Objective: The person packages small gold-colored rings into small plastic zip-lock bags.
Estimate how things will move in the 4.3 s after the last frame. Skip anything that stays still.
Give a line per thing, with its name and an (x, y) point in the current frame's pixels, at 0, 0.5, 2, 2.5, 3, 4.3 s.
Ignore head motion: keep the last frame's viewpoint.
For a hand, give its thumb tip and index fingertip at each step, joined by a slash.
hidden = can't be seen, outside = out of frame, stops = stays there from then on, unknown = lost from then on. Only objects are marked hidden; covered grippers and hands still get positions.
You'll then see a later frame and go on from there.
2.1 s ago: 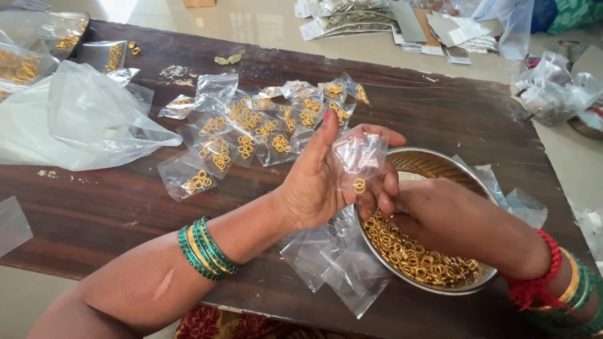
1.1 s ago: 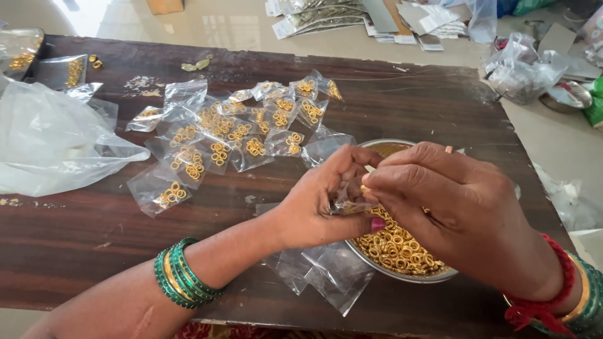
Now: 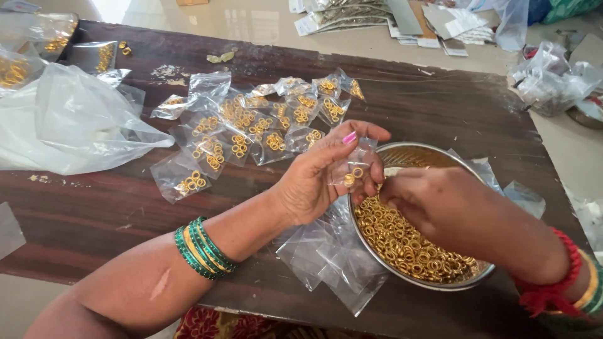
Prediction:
left hand: (353, 132)/(382, 135) (342, 122)/(382, 129) (362, 144)/(384, 152) (368, 153)/(386, 154) (350, 126)/(385, 144) (342, 113)/(389, 133)
right hand: (390, 212)/(383, 200) (379, 217)/(361, 198) unknown

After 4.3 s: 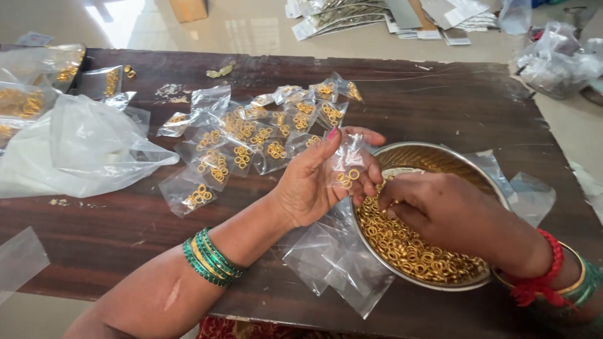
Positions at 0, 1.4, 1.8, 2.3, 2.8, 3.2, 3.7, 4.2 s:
small clear zip-lock bag: (347, 165) (370, 195) (366, 190) (366, 190) (368, 193) (369, 192) (371, 195) (354, 173)
small gold ring: hidden hidden hidden hidden hidden (412, 156) (373, 197) hidden
left hand: (331, 125)/(379, 140) (394, 222)/(403, 169) (394, 213)/(398, 160) (394, 211)/(397, 158) (393, 213)/(397, 161) (394, 215)/(395, 161) (396, 220)/(397, 165) (368, 165)/(378, 134)
right hand: (392, 216)/(382, 204) (415, 194)/(406, 183) (429, 148)/(416, 143) (427, 183)/(411, 175) (425, 178)/(415, 171) (426, 158)/(425, 153) (425, 172)/(408, 166) (392, 223)/(378, 201)

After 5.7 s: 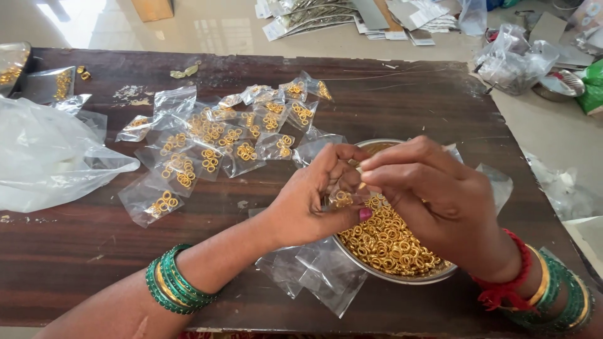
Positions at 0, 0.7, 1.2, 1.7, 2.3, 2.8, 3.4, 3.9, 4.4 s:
small clear zip-lock bag: (343, 192) (352, 181) (356, 166) (356, 163) (355, 180) (358, 180) stops
left hand: (362, 216)/(363, 156) (357, 186)/(352, 178) (337, 163)/(333, 158) (341, 170)/(338, 167) (349, 177)/(339, 187) (345, 174)/(340, 185) (345, 185)/(341, 183) (346, 185)/(344, 183) (350, 181)/(346, 181)
right hand: (382, 184)/(374, 176) (377, 193)/(381, 181) (372, 179)/(370, 185) (373, 182)/(367, 188) (378, 174)/(368, 177) (375, 175)/(366, 172) stops

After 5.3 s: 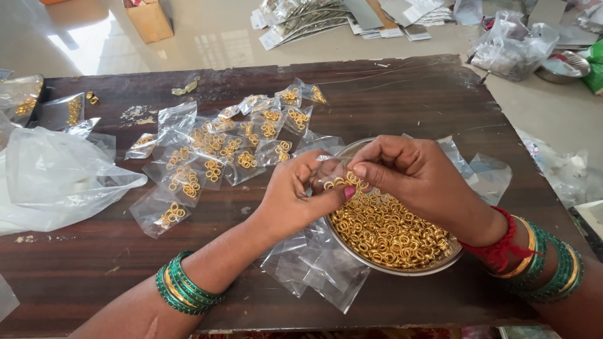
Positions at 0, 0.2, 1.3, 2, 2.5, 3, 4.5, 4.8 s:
small clear zip-lock bag: (341, 179) (340, 181) (333, 106) stops
small clear zip-lock bag: hidden hidden (274, 239) (266, 223) (295, 180) (338, 160) (343, 198) (340, 200)
left hand: (348, 194)/(341, 183) (346, 197)/(340, 184) (245, 112)/(247, 105) (235, 108)/(239, 105) (266, 123)/(274, 137) (331, 172)/(331, 161) (328, 194)/(331, 192) (326, 199)/(319, 199)
right hand: (360, 171)/(350, 172) (364, 175)/(355, 174) (295, 217)/(293, 204) (282, 243)/(268, 218) (307, 186)/(305, 171) (352, 165)/(358, 165) (368, 223)/(362, 211) (360, 222)/(354, 206)

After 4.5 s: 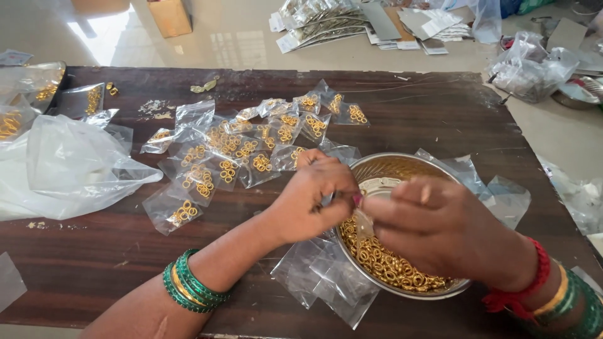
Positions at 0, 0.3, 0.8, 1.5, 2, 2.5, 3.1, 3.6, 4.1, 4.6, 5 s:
small clear zip-lock bag: (363, 212) (358, 213) (361, 205) (356, 213) (344, 199) (349, 200) (350, 204) (358, 212) (358, 217) (353, 212) (353, 216)
few small gold rings: hidden hidden hidden hidden hidden (397, 213) (400, 205) (388, 200) (411, 185) (351, 210) (354, 216)
left hand: (347, 206)/(350, 204) (345, 211)/(339, 210) (356, 228)/(382, 178) (362, 228)/(378, 186) (366, 212)/(368, 172) (363, 217)/(371, 175) (367, 220)/(372, 177) (375, 234)/(377, 186) (376, 238)/(381, 187) (373, 233)/(377, 170) (373, 239)/(374, 172)
right hand: (387, 239)/(383, 227) (377, 237)/(372, 220) (373, 238)/(355, 223) (373, 244)/(375, 225) (395, 263)/(374, 238) (397, 223)/(380, 219) (406, 214)/(394, 215) (401, 202)/(379, 193) (422, 193)/(395, 173) (399, 222)/(378, 198) (385, 210)/(373, 181)

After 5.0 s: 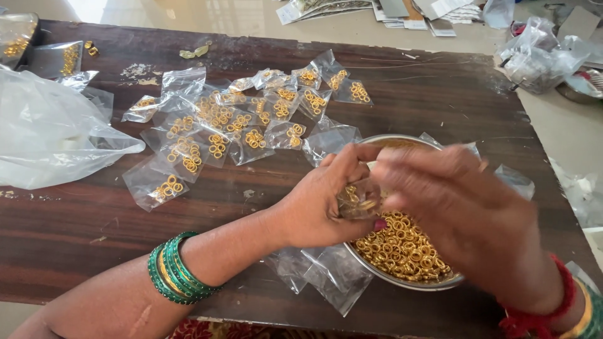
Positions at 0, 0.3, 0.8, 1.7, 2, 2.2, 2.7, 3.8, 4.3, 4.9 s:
small clear zip-lock bag: (356, 200) (348, 174) (344, 181) (354, 192) (349, 174) (345, 156) (334, 158) (333, 158) (352, 194) (347, 178)
few small gold rings: (358, 200) (347, 178) (347, 183) (347, 193) (340, 187) (336, 183) (325, 173) (326, 170) hidden hidden
left hand: (375, 225)/(384, 154) (372, 200)/(371, 133) (365, 203)/(373, 139) (363, 213)/(377, 157) (364, 203)/(379, 140) (353, 174)/(365, 125) (338, 151)/(362, 121) (335, 145)/(366, 121) (366, 221)/(382, 160) (362, 198)/(375, 139)
right hand: (396, 195)/(388, 162) (406, 174)/(387, 163) (384, 217)/(380, 205) (402, 190)/(386, 174) (404, 189)/(387, 177) (380, 231)/(362, 215) (397, 206)/(383, 202) (396, 198)/(384, 194) (412, 185)/(399, 177) (377, 228)/(365, 212)

